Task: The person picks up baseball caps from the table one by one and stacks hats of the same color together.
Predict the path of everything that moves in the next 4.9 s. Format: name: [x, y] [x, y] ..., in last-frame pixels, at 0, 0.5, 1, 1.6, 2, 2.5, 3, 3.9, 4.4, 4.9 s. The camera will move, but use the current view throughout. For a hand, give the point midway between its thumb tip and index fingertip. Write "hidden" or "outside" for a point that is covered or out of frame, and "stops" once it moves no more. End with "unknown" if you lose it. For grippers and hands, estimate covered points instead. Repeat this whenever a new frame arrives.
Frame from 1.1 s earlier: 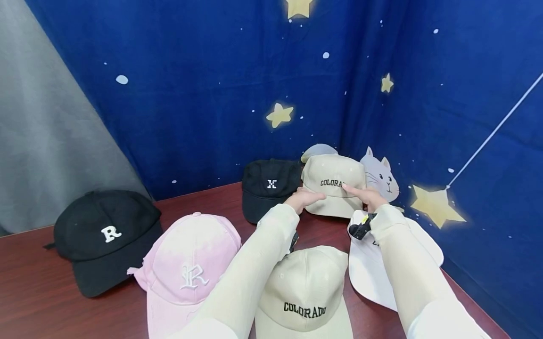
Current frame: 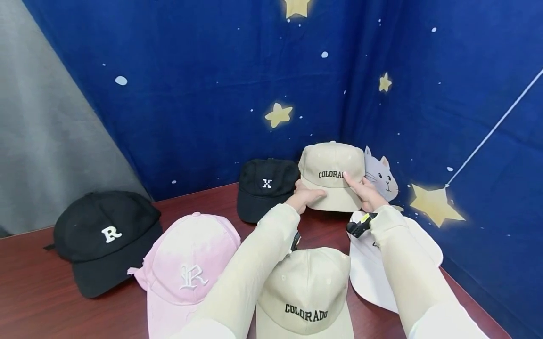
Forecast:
beige COLORADO baseball cap: [332, 175] [339, 174] [333, 175] [326, 172] [329, 166] [325, 180] [317, 208] [313, 263] [307, 294] [307, 315]
left hand: [308, 187] [315, 178] [306, 177] [295, 173] [296, 168] [290, 181] [281, 209] [276, 260] [268, 291] [267, 316]
right hand: [342, 174] [351, 173] [348, 169] [345, 163] [352, 158] [346, 168] [337, 197] [337, 246] [335, 272] [336, 294]

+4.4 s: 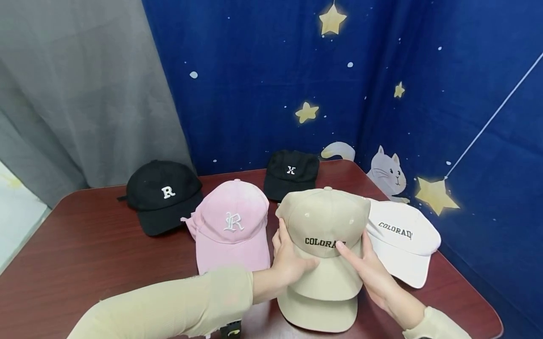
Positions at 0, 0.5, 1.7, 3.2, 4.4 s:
beige COLORADO baseball cap: [324, 241] [323, 258] [321, 269] [317, 245] [314, 247]
beige COLORADO baseball cap: [317, 313] [317, 313] [320, 327] [322, 294] hidden
left hand: [294, 239] [292, 258] [289, 267] [288, 249] [280, 238]
right hand: [346, 231] [346, 248] [343, 261] [335, 234] [347, 204]

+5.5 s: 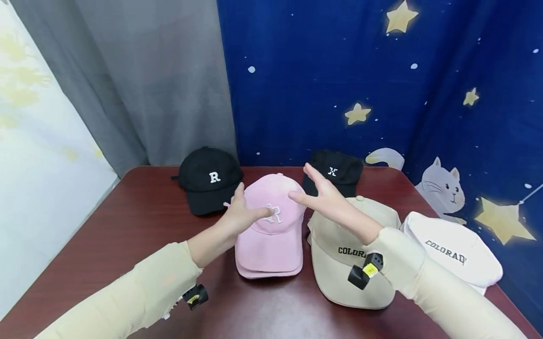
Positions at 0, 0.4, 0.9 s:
left hand: [251, 196] [223, 189] [201, 183]
right hand: [294, 177] [266, 168] [233, 157]

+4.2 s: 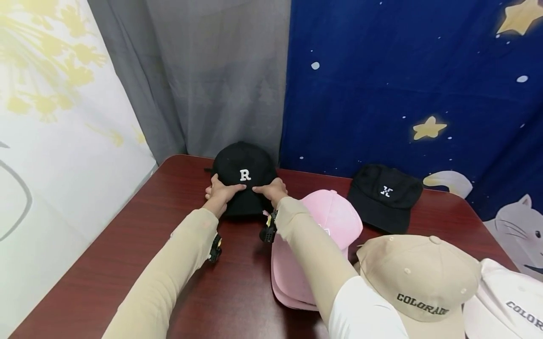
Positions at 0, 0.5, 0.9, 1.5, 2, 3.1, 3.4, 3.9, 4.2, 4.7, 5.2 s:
black cap with white R: [243, 178] [237, 176] [232, 176] [226, 184] [220, 196] [217, 228] [216, 231] [215, 234] stops
left hand: [224, 180] [215, 179] [207, 180] [196, 187] [189, 198] [187, 229] [186, 233] [185, 237] [185, 236] [182, 233] [188, 207]
right hand: [258, 186] [253, 184] [250, 184] [248, 194] [239, 211] [236, 244] [236, 248] [234, 251] [234, 252] [237, 247] [235, 236]

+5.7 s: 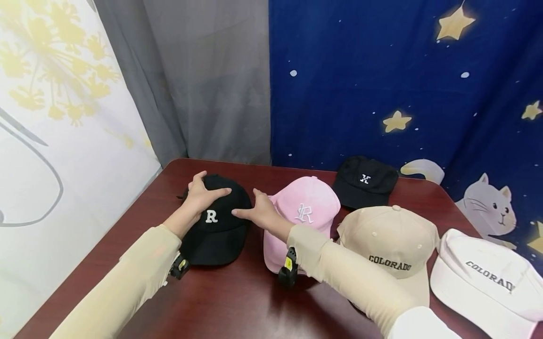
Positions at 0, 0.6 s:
left hand: [210, 180] [242, 165]
right hand: [239, 199] [267, 175]

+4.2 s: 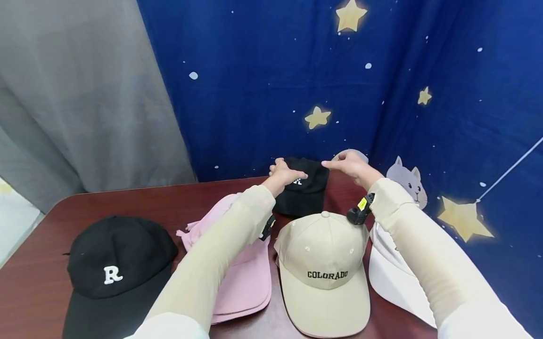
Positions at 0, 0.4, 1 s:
left hand: [289, 166] [291, 172] [286, 182]
right hand: [323, 163] [329, 169] [323, 185]

